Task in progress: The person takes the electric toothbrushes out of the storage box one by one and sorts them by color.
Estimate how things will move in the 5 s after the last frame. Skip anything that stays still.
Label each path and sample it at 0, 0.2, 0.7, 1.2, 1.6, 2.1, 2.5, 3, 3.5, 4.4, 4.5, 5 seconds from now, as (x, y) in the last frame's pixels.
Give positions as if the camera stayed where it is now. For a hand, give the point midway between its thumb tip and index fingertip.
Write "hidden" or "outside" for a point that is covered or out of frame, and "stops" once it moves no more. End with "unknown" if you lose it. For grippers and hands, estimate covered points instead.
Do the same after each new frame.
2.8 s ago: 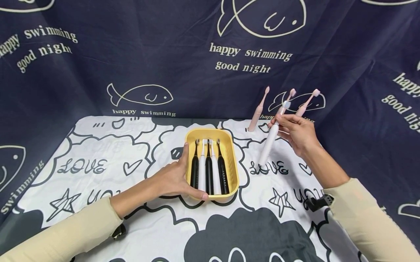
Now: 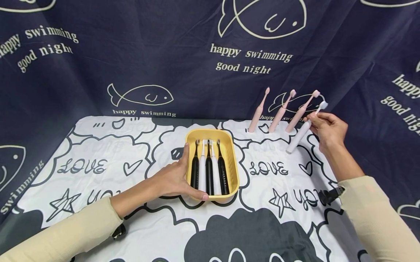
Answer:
right hand: (317, 113) (318, 113) (321, 111) (321, 110) (320, 111) (318, 116) (318, 119) (319, 123) (318, 127) (305, 134) (302, 135) (289, 133)

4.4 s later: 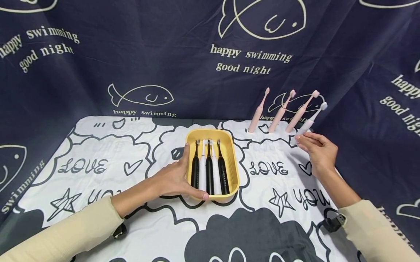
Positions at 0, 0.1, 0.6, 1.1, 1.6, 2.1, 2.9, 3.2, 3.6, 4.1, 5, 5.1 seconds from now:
right hand: (304, 134) (302, 135) (289, 133) (280, 132) (268, 131) (255, 135) (242, 136) (238, 136) (233, 135) (229, 132) (217, 140) (217, 140)

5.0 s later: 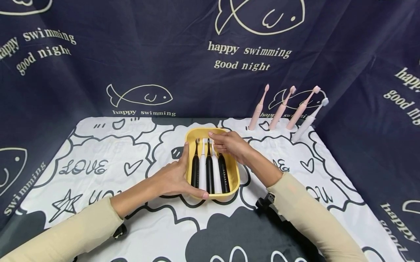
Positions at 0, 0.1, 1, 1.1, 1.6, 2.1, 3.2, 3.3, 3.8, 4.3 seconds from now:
white electric toothbrush: (216, 168) (216, 168) (213, 167) (213, 166) (212, 163) (214, 161) (228, 153) (228, 152) (236, 146) (248, 140)
right hand: (216, 138) (216, 139) (210, 141) (210, 141) (208, 144) (212, 143) (231, 130) (232, 128) (242, 122) (255, 116)

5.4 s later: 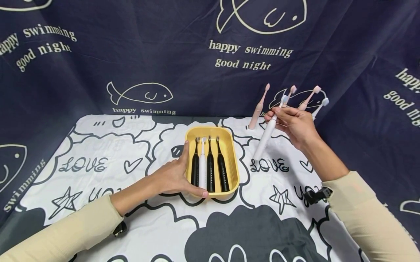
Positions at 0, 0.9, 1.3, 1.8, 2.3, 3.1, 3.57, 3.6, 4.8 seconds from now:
white electric toothbrush: (268, 132) (275, 129) (278, 128) (284, 126) (287, 124) stops
right hand: (277, 109) (285, 108) (289, 108) (297, 108) (301, 106) (300, 105) (297, 109) (297, 109) (301, 118)

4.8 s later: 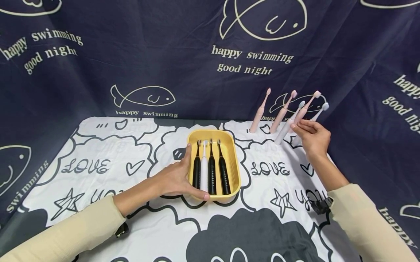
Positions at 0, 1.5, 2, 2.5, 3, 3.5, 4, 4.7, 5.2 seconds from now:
right hand: (301, 122) (284, 130) (273, 129) (259, 130) (245, 131) (236, 132) (231, 133) (220, 137) (212, 138)

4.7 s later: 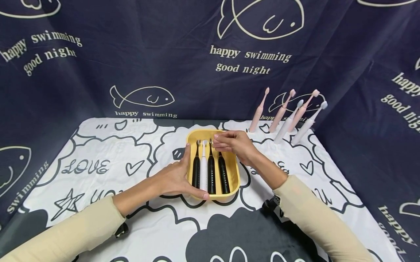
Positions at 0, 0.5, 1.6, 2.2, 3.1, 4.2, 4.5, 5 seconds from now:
white electric toothbrush: (203, 170) (203, 170) (203, 170) (204, 169) (204, 168) (204, 165) (205, 164) (208, 162)
right hand: (219, 136) (211, 138) (208, 141) (206, 147) (202, 153) (201, 147) (204, 147) (212, 142)

